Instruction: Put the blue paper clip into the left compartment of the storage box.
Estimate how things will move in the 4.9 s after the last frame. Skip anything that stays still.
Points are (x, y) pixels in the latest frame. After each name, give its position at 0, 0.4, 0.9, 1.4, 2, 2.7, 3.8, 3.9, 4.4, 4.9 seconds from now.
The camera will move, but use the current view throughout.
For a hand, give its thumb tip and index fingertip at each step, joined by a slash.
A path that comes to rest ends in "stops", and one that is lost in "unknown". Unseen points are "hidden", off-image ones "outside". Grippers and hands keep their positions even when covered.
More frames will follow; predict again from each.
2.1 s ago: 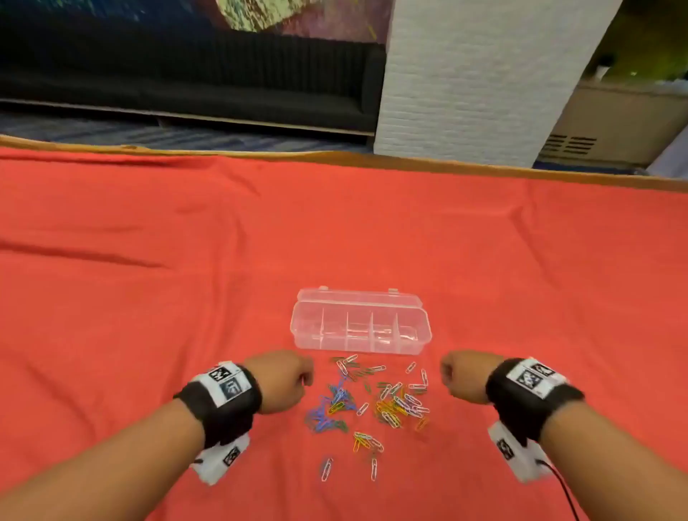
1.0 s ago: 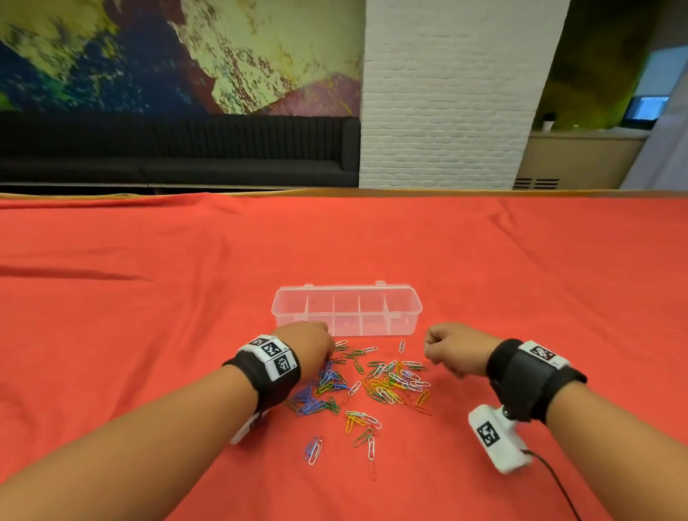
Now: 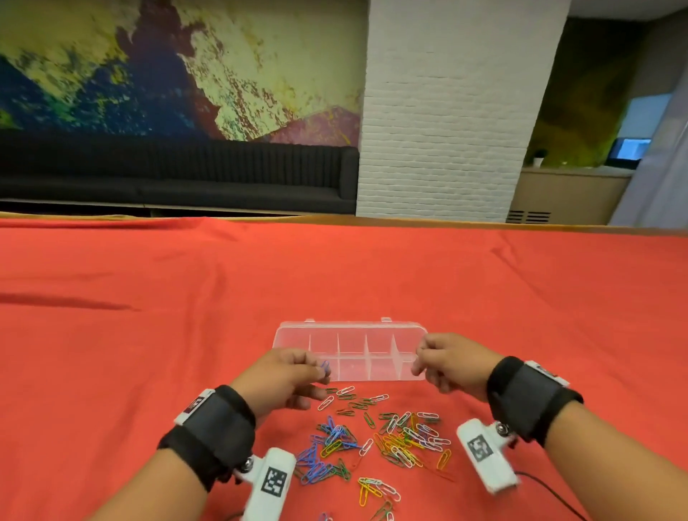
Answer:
blue paper clip: (326, 368) (317, 346) (306, 350) (293, 367) stops
left hand: (323, 373)/(326, 370) (312, 359)/(315, 354) (305, 340)/(296, 342) (293, 411)/(295, 407) (281, 426)/(302, 434) (294, 408)/(290, 415) (314, 477)/(309, 460) (318, 496)/(309, 469) outside/(314, 506) (303, 513)/(298, 504)
right hand: (421, 361)/(421, 364) (380, 344)/(376, 336) (364, 406)/(354, 412) (358, 417)/(338, 420) (325, 483)/(321, 462) (348, 415)/(333, 419) (402, 321)/(389, 312) (411, 309)/(397, 302) (379, 433)/(379, 435) (409, 404)/(394, 406)

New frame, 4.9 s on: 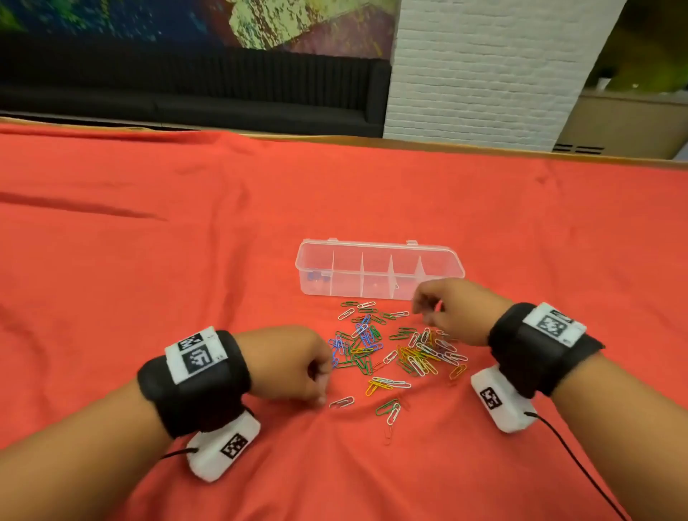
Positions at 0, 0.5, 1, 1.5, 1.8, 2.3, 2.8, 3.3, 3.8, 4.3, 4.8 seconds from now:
blue paper clip: hidden hidden hidden (307, 314) (316, 274) (318, 276) (318, 276) (318, 276) hidden hidden hidden
blue paper clip: hidden hidden hidden hidden hidden hidden hidden hidden (354, 255) (347, 279) (377, 308)
left hand: (324, 397)/(320, 389) (324, 346)/(328, 340) (320, 323)/(311, 327) (306, 297)/(329, 299) (304, 285)/(317, 265) (312, 246)/(322, 244) (307, 229)/(311, 229) (325, 360)/(321, 348) (310, 344)/(310, 340) (307, 297)/(322, 289) (346, 293)/(356, 296)
right hand: (430, 317)/(415, 317) (450, 333)/(446, 328) (460, 340)/(448, 344) (441, 346)/(433, 344) (443, 346)/(429, 339) (440, 343)/(436, 342) (455, 330)/(444, 332) (440, 345)/(443, 346) (370, 252)/(352, 253) (355, 283)/(344, 277) (388, 313)/(373, 309)

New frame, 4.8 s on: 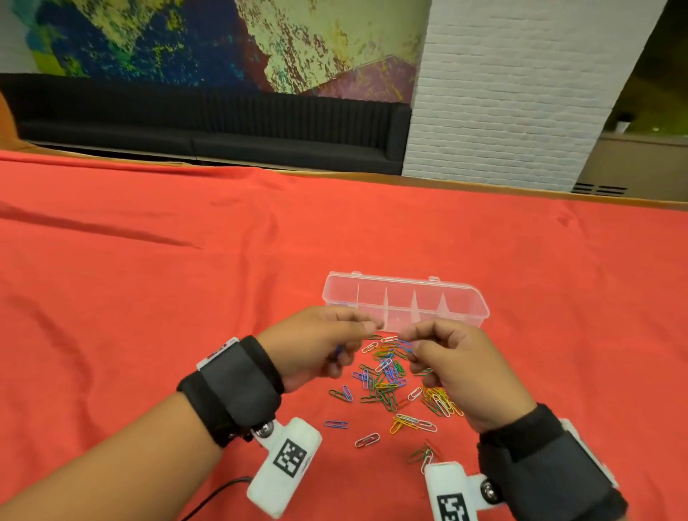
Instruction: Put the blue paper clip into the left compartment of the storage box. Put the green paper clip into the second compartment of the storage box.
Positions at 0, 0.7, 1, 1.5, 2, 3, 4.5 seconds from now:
left hand: (375, 328)/(383, 331) (350, 306)/(345, 304) (343, 393)/(337, 381) (328, 357)/(347, 356) (368, 384)/(365, 384) (363, 237)/(377, 270) (382, 344)/(384, 344)
right hand: (415, 349)/(400, 345) (451, 390)/(441, 385) (405, 390)/(396, 395) (401, 398)/(406, 392) (433, 310)/(431, 307) (396, 280)/(394, 276) (402, 357)/(397, 352)

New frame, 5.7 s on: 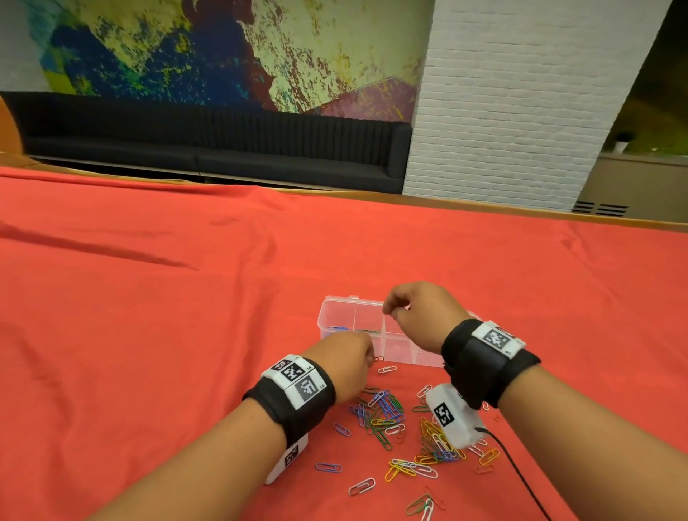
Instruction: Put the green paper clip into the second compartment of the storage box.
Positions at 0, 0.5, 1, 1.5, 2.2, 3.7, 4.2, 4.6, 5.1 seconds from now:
left hand: (367, 353)/(370, 358) (362, 321)/(366, 326) (405, 313)/(407, 316) (358, 391)/(368, 382) (349, 387)/(360, 374) (355, 415)/(359, 415) (363, 410)/(359, 402) (357, 405)/(355, 404) (349, 416)/(350, 418)
right hand: (398, 312)/(382, 313) (494, 379)/(485, 386) (531, 418)/(517, 398) (505, 422)/(497, 420) (498, 418)/(498, 410) (418, 407)/(389, 404) (422, 408)/(412, 405) (398, 391)/(396, 388) (399, 383)/(402, 378)

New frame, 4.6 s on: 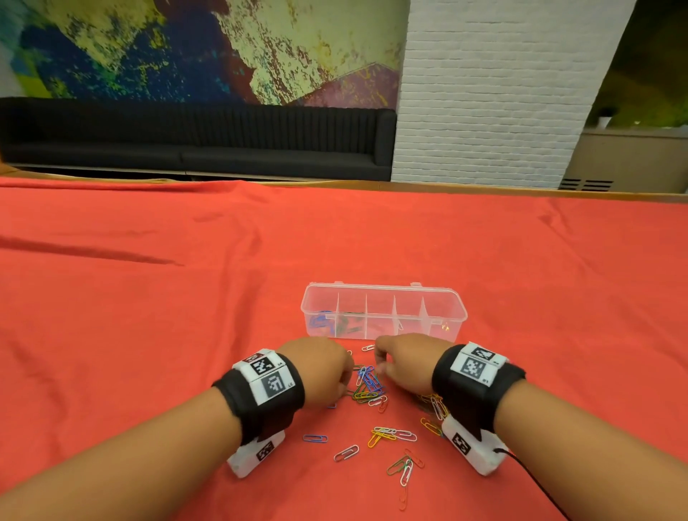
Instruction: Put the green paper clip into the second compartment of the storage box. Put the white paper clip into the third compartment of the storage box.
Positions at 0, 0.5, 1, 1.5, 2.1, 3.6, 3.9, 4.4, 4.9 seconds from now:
white paper clip: hidden hidden hidden hidden hidden hidden (360, 349) (376, 355) (391, 343)
blue paper clip: hidden hidden hidden hidden hidden hidden (363, 361) (385, 367) (391, 357)
left hand: (341, 381)/(340, 380) (333, 391)/(335, 394) (330, 309)/(325, 312) (340, 289)/(351, 289) (351, 356)/(347, 352) (343, 368)/(340, 362) (352, 366)/(352, 361) (366, 358)/(366, 353) (385, 342)/(386, 334)
right hand: (380, 365)/(379, 363) (379, 357)/(382, 352) (366, 296)/(357, 281) (389, 351)/(371, 355) (400, 353)/(388, 358) (423, 338)/(416, 333) (365, 355)/(359, 349) (386, 367)/(394, 367) (391, 362)/(397, 366)

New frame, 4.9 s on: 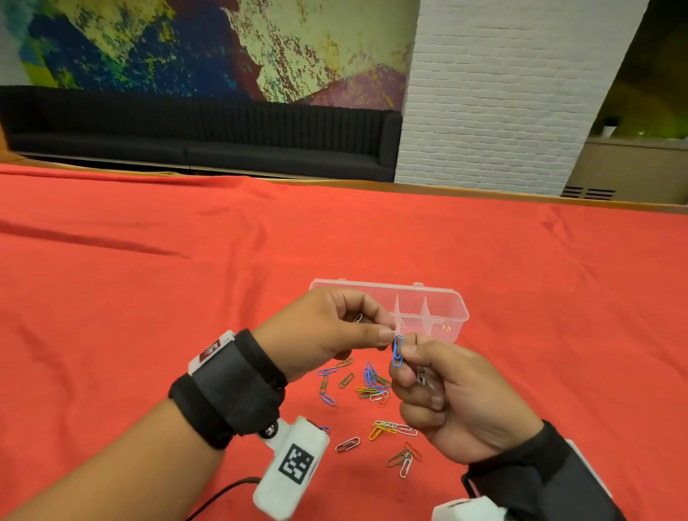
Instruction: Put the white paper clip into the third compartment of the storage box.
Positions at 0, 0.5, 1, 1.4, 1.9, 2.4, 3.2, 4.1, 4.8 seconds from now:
white paper clip: (397, 337) (392, 327) (395, 343) (394, 334) (396, 323) (401, 339) (404, 332) (408, 325) (406, 323)
blue paper clip: (397, 350) (394, 342) (394, 352) (395, 347) (408, 340) (413, 346) (419, 344) (421, 339) (423, 337)
left hand: (391, 336)/(392, 329) (380, 330)/(388, 325) (387, 344)/(394, 345) (382, 337)/(396, 327) (381, 326)/(394, 293) (391, 332)/(414, 314) (395, 326)/(399, 321) (393, 335)/(402, 331) (386, 327)/(404, 322)
right hand: (397, 355)/(403, 358) (393, 360)/(398, 336) (395, 364)/(411, 336) (399, 361)/(410, 333) (420, 359)/(405, 315) (423, 365)/(418, 328) (432, 372)/(434, 334) (438, 368)/(426, 329) (442, 361)/(424, 323)

